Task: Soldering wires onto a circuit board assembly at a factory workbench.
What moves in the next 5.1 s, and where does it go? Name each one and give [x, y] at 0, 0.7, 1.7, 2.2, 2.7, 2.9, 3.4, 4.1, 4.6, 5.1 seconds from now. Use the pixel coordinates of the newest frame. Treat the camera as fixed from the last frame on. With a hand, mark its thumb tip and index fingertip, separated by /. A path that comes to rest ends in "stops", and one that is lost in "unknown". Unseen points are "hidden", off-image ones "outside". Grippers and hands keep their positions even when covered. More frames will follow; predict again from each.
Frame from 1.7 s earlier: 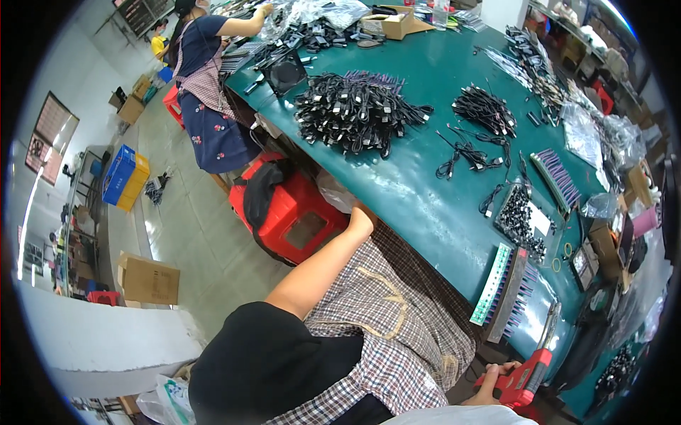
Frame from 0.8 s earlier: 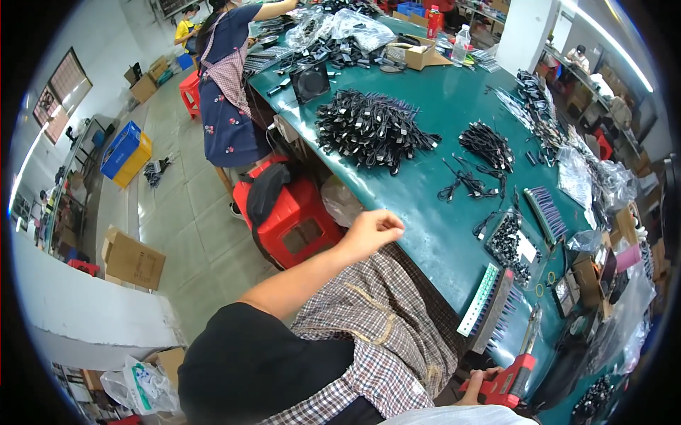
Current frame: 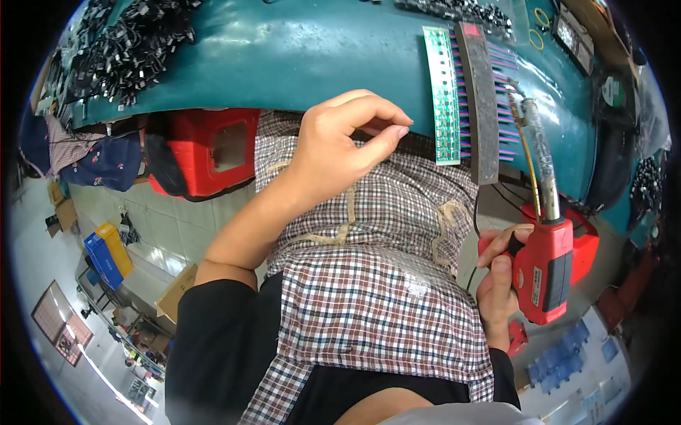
red soldering gun: [546, 255] [512, 272] [515, 270] [515, 272] [514, 271] [524, 276] [542, 267] [550, 271] [533, 282] [519, 283]
left hand: [399, 128]/[402, 121] [419, 158]/[422, 150] [421, 156]/[425, 149] [421, 157]/[423, 149] [420, 156]/[424, 149] [420, 155]/[423, 148] [409, 43]/[410, 33] outside [410, 164]/[417, 155] [410, 163]/[417, 156]
right hand: [500, 264]/[518, 228] [473, 276]/[477, 264] [477, 273]/[480, 267] [476, 274]/[481, 269] [477, 274]/[484, 270] [484, 271]/[492, 264] [507, 263]/[511, 255] [511, 266]/[514, 256] [490, 282]/[500, 269] [477, 288]/[488, 273]

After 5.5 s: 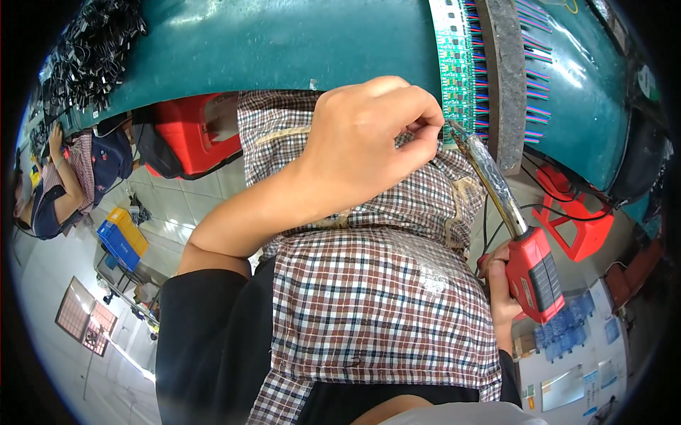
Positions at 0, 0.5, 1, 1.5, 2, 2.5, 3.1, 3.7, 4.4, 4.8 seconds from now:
red soldering gun: [531, 261] [531, 265] [531, 267] [533, 268] [530, 262] [533, 267] [550, 274] [555, 274] [557, 266] [539, 266]
right hand: [490, 261]/[494, 253] [489, 263]/[495, 254] [485, 266]/[493, 257] [489, 267]/[497, 257] [484, 264]/[492, 254] [486, 265]/[493, 258] [510, 260]/[514, 262] [517, 257]/[518, 259] [517, 253]/[521, 253] [493, 260]/[501, 253]

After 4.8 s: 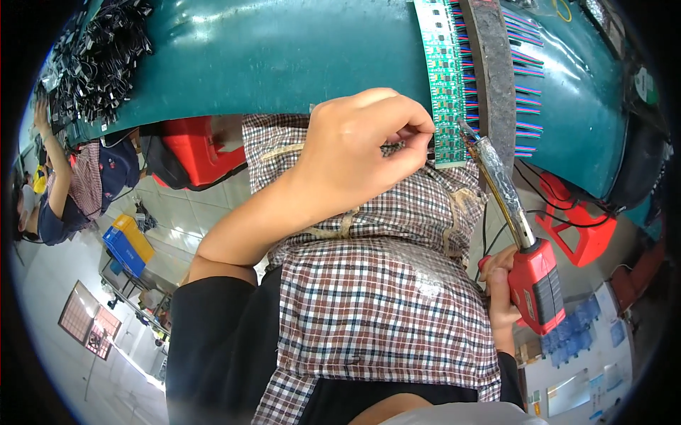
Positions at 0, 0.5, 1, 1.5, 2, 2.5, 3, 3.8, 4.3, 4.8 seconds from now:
red soldering gun: [535, 274] [527, 265] [527, 263] [526, 265] [526, 268] [542, 275] [547, 276] [547, 273] [539, 271] [528, 257]
left hand: [415, 136]/[422, 128] [416, 132]/[422, 127] [416, 130]/[423, 126] [416, 131]/[423, 127] [415, 130]/[421, 127] [413, 133]/[420, 128] outside [439, 61]/[433, 51] [416, 122]/[418, 115] [416, 117]/[420, 109]
right hand: [490, 269]/[497, 262] [481, 268]/[489, 258] [488, 263]/[492, 259] [480, 269]/[489, 258] [480, 269]/[489, 258] [499, 267]/[505, 261] [506, 264]/[513, 256] [506, 263]/[513, 254] [491, 266]/[501, 253] [480, 261]/[490, 249]

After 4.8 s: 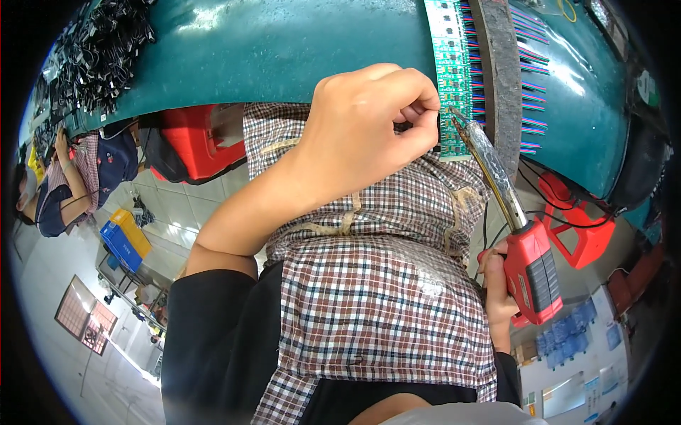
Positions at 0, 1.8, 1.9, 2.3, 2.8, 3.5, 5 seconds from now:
red soldering gun: [530, 257] [529, 258] [533, 262] [542, 270] [541, 274] [547, 270] [534, 248]
right hand: [481, 260]/[492, 249] [484, 262]/[491, 249] [486, 263]/[492, 252] [498, 258]/[505, 261] [498, 260]/[505, 264] [507, 255]/[511, 261] [482, 251]/[495, 237]

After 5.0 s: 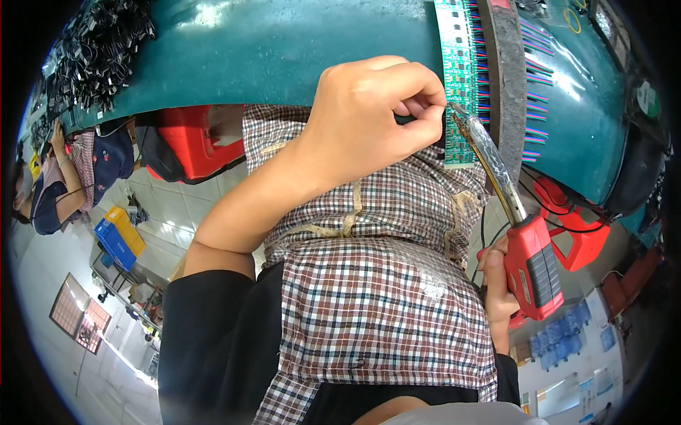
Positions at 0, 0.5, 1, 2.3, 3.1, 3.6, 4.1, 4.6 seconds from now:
red soldering gun: [531, 253] [533, 256] [532, 258] [537, 271] [542, 267] [542, 266] [535, 255] [531, 245]
right hand: [480, 256]/[493, 241] [480, 259]/[493, 244] [481, 259]/[493, 245] [494, 257]/[500, 265] [499, 253]/[506, 261] [495, 255]/[502, 260] [490, 253]/[496, 245] [490, 245]/[492, 246]

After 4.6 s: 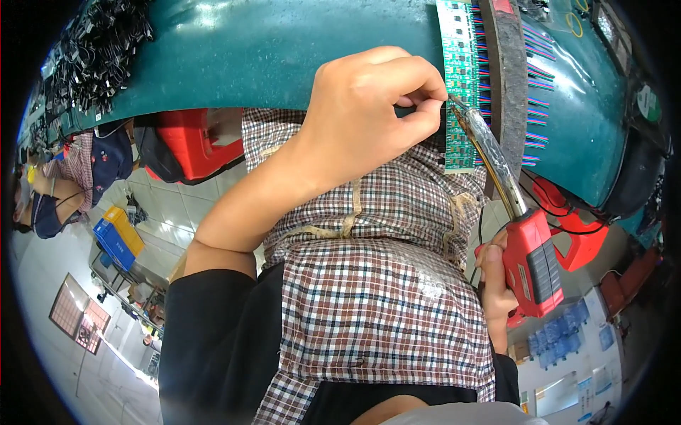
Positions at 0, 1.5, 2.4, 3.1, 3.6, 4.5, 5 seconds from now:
red soldering gun: [530, 249] [540, 260] [538, 274] [543, 271] [540, 266] [531, 246] [532, 247]
right hand: [489, 248]/[492, 249] [495, 250]/[500, 261] [497, 259]/[500, 267] [498, 257]/[504, 263] [493, 255]/[500, 252] [491, 244]/[494, 246] [488, 246]/[493, 246]

